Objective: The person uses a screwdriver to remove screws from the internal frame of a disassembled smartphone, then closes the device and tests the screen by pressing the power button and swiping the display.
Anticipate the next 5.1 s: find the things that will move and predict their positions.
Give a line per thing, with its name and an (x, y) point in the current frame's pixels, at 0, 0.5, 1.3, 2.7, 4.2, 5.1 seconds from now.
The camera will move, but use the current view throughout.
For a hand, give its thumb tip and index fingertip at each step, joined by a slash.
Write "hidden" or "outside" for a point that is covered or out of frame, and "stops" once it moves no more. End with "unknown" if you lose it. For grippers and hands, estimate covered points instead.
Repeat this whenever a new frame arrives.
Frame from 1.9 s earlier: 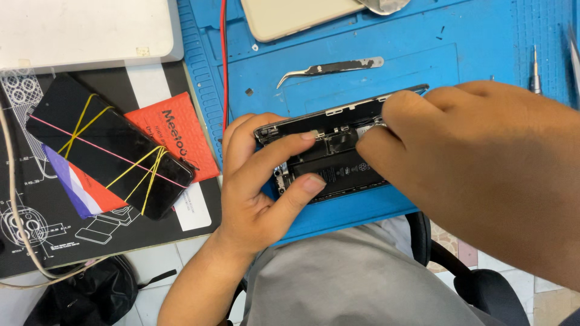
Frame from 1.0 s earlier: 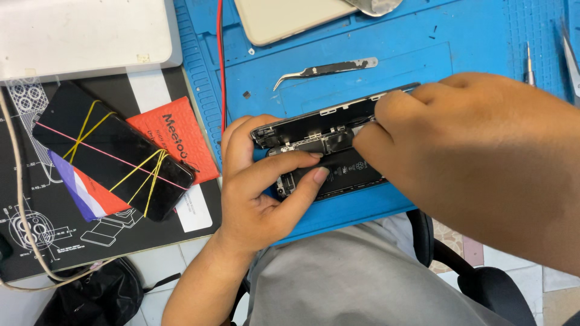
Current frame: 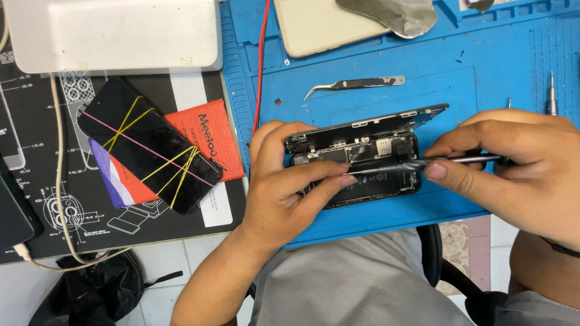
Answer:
silver precision screwdriver with green cap: (428, 164) (427, 164) (427, 163) (426, 163) (457, 149) (446, 143)
left hand: (349, 184)/(342, 168) (351, 184)/(341, 171) (350, 185)/(342, 169) (350, 185)/(342, 168) (347, 186)/(331, 138) (307, 160)/(268, 112)
right hand: (434, 172)/(434, 154) (434, 171)/(433, 153) (429, 171)/(433, 152) (428, 173)/(433, 152) (458, 155)/(475, 138) (447, 151)/(465, 135)

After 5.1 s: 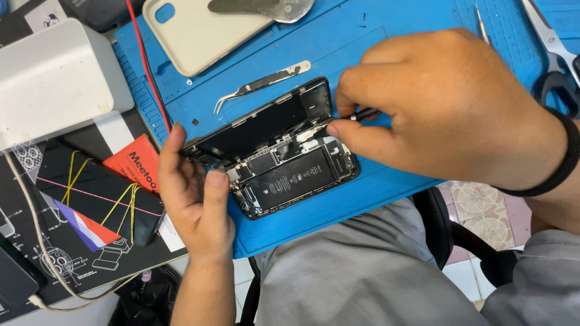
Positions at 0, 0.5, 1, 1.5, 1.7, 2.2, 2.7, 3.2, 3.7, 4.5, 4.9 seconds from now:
black smartphone with cracked screen: (283, 161) (283, 161) (279, 165) (198, 150) (201, 150) (212, 152) (242, 179) (240, 177) (243, 178) (283, 158) (280, 157)
silver precision screwdriver with green cap: (337, 123) (334, 123) hidden hidden hidden hidden hidden hidden hidden (458, 43) (448, 43)
left hand: (219, 173)/(180, 134) (215, 179)/(178, 136) (217, 182)/(181, 135) (224, 180)/(180, 135) (227, 179)/(181, 135) (227, 180)/(180, 134) (222, 185)/(180, 137) (226, 188)/(204, 147) (229, 185)/(232, 157) (260, 181)/(241, 159) (260, 176)/(241, 161)
right hand: (341, 131)/(353, 109) (337, 128)/(351, 108) (329, 142)/(343, 121) (285, 184)/(286, 165) (295, 179)/(297, 158) (319, 170)/(328, 154) (311, 163)/(314, 142) (314, 165)/(314, 146) (315, 169)/(311, 152) (465, 48)/(478, 27) (461, 47)/(474, 29)

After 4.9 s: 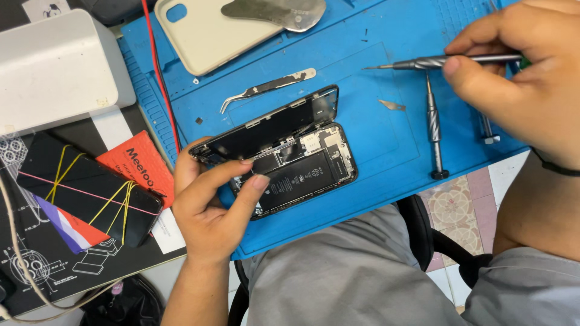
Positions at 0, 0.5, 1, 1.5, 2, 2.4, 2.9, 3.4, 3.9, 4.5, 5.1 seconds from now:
black smartphone with cracked screen: (286, 161) (279, 169) (276, 172) (278, 170) stops
silver precision screwdriver with green cap: (442, 62) (374, 163) (347, 168) (350, 169) (351, 171) (353, 170) (351, 167) (349, 165) (350, 171) stops
left hand: (266, 179)/(248, 164) (274, 190)/(256, 173) (274, 189)/(259, 172) (276, 192)/(260, 177) (280, 194)/(265, 181) (282, 194)/(266, 179) (282, 196)/(268, 182) (281, 198)/(266, 183) stops
right hand: (454, 67)/(465, 52) (385, 168)/(400, 155) (357, 174)/(366, 152) (363, 174)/(370, 154) (360, 177)/(367, 155) (364, 173)/(368, 155) (365, 171)/(366, 153) (361, 171)/(363, 154) stops

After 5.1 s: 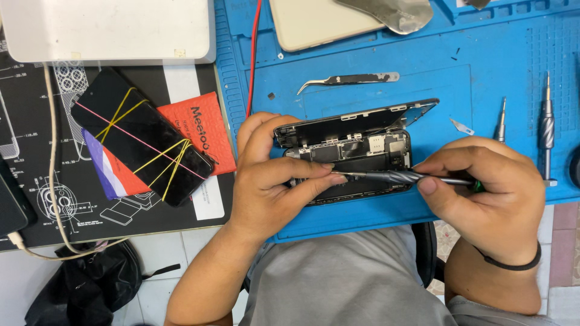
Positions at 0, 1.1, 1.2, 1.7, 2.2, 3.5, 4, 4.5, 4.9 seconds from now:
silver precision screwdriver with green cap: (407, 177) (463, 171) (462, 171) (418, 163) (412, 162) (404, 163) (404, 161) (396, 162) hidden
left hand: (339, 183)/(327, 167) (340, 177)/(321, 149) (338, 178)/(319, 146) (332, 180)/(316, 149) stops
right hand: (419, 182)/(430, 167) (470, 185)/(480, 158) (467, 191)/(474, 164) (428, 167)/(432, 149) (419, 165)/(425, 149) (415, 167)/(417, 153) (415, 163)/(415, 148) (406, 170)/(410, 154) (390, 174)/(421, 178)

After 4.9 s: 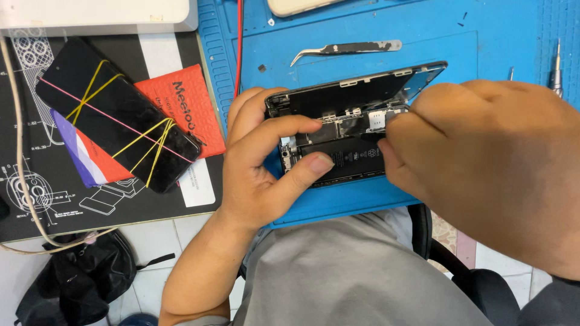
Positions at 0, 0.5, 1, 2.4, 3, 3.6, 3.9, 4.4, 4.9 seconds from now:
black smartphone with cracked screen: (345, 139) (340, 141) (334, 143) (364, 132) (366, 139) (356, 143) (360, 141) (348, 145) (331, 150)
left hand: (329, 163)/(311, 132) (329, 163)/(313, 132) (321, 161)/(276, 87) (300, 161)/(263, 85) (309, 152)/(284, 87) (295, 157)/(298, 117) (322, 197)/(296, 120) (317, 197)/(268, 103) (315, 194)/(270, 107)
right hand: (393, 152)/(427, 154) (411, 161)/(411, 151) (395, 152)/(412, 133) outside outside (429, 127)/(426, 106) (415, 164)/(414, 146) (392, 175)/(394, 152) (345, 189)/(314, 119)

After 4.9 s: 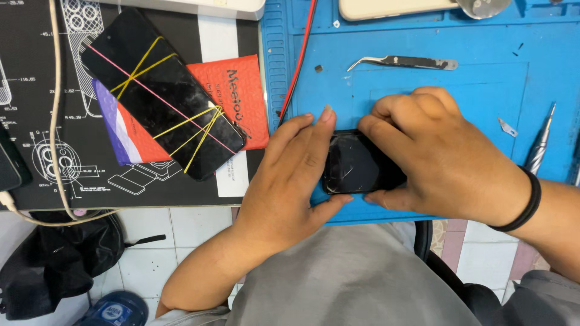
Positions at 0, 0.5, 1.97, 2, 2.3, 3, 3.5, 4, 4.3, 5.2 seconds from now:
black smartphone with cracked screen: (373, 163) (385, 161) (379, 169) (378, 169) (379, 170) (381, 170) (380, 171) (380, 171) (380, 171) (392, 165)
left hand: (348, 203)/(330, 114) (347, 200)/(329, 117) (349, 203)/(335, 127) (349, 204)/(335, 128) (350, 204)/(334, 128) (349, 204)/(335, 128) (350, 204)/(335, 129) (350, 204)/(335, 128) (350, 204)/(335, 129) (351, 201)/(337, 124)
right hand: (375, 201)/(360, 128) (402, 205)/(394, 123) (366, 204)/(357, 136) (365, 205)/(357, 136) (368, 205)/(357, 137) (372, 210)/(358, 137) (370, 206)/(358, 138) (367, 205)/(357, 139) (369, 205)/(357, 139) (424, 201)/(406, 130)

